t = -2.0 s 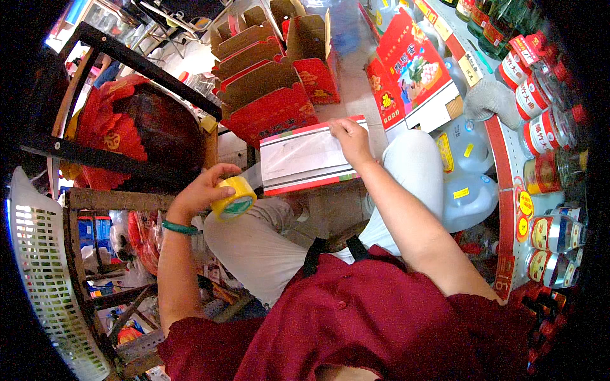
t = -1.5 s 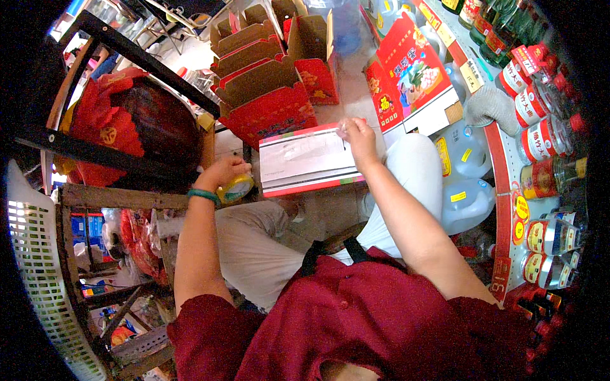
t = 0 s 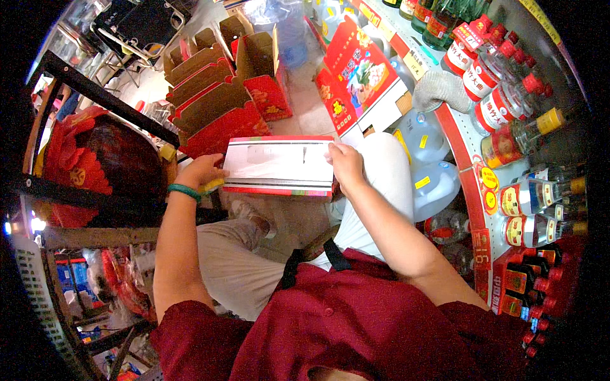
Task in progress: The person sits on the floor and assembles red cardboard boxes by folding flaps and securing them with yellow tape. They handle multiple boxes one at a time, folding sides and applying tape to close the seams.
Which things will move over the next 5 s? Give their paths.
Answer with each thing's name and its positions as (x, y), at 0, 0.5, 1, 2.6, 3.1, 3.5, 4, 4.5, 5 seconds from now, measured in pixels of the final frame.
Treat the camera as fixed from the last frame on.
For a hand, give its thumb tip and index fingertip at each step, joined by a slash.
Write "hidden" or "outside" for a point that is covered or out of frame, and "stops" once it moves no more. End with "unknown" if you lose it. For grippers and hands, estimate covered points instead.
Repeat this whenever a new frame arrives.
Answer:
red cardboard box with white bottom: (279, 166) (269, 171) (272, 172) (265, 170) (267, 174) (267, 176) (268, 179) (268, 182) (269, 184)
yellow tape roll: (213, 183) (209, 215) (204, 193) (210, 199) (210, 196) (215, 208) (217, 210) (213, 229) (227, 220)
left hand: (225, 171)/(223, 158) (222, 194)/(213, 190) (220, 172)/(210, 174) (226, 177)/(213, 181) (228, 174)/(216, 180) (228, 186)/(222, 190) (218, 195)/(219, 190) (218, 209)/(217, 212) (228, 207)/(230, 208)
right hand: (330, 146)/(326, 153) (306, 128)/(305, 137) (322, 126)/(318, 135) (296, 134)/(295, 129) (279, 179)/(270, 150) (278, 181)/(269, 155) unknown

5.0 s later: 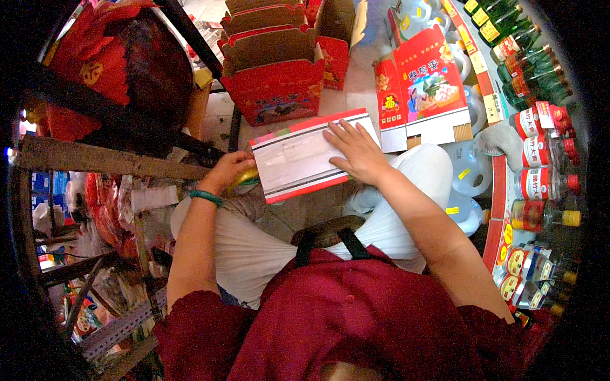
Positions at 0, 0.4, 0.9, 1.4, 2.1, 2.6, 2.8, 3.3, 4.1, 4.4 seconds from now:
red cardboard box with white bottom: (313, 155) (315, 153) (315, 156) (319, 153) (329, 154) (330, 154) (330, 152) (332, 148) (344, 137) (345, 143)
yellow tape roll: (246, 176) (248, 176) (250, 176) (253, 188) (268, 196) (266, 194) (265, 193) (269, 194) (284, 186) (288, 186)
left hand: (253, 162)/(253, 164) (254, 162)/(254, 166) (256, 163)/(256, 166) (258, 170)/(261, 171) (275, 177)/(277, 176) (275, 174)/(277, 175) (275, 172)/(277, 174) (280, 171)/(284, 172) (297, 164)/(300, 163) (300, 166)/(302, 166)
right hand: (332, 161)/(327, 132) (283, 142)/(289, 120) (282, 143)/(293, 128) (284, 136)/(295, 124) (303, 165)/(305, 136) (335, 152)/(340, 123) (344, 142)/(350, 114) (358, 115)/(377, 94) (338, 108)/(348, 88) (302, 142)/(304, 115)

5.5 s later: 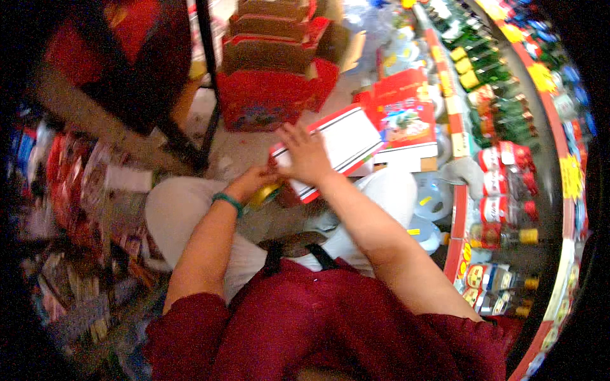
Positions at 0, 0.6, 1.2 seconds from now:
right hand: (273, 170)/(275, 133) (427, 128)/(426, 123) (467, 138)/(465, 138)

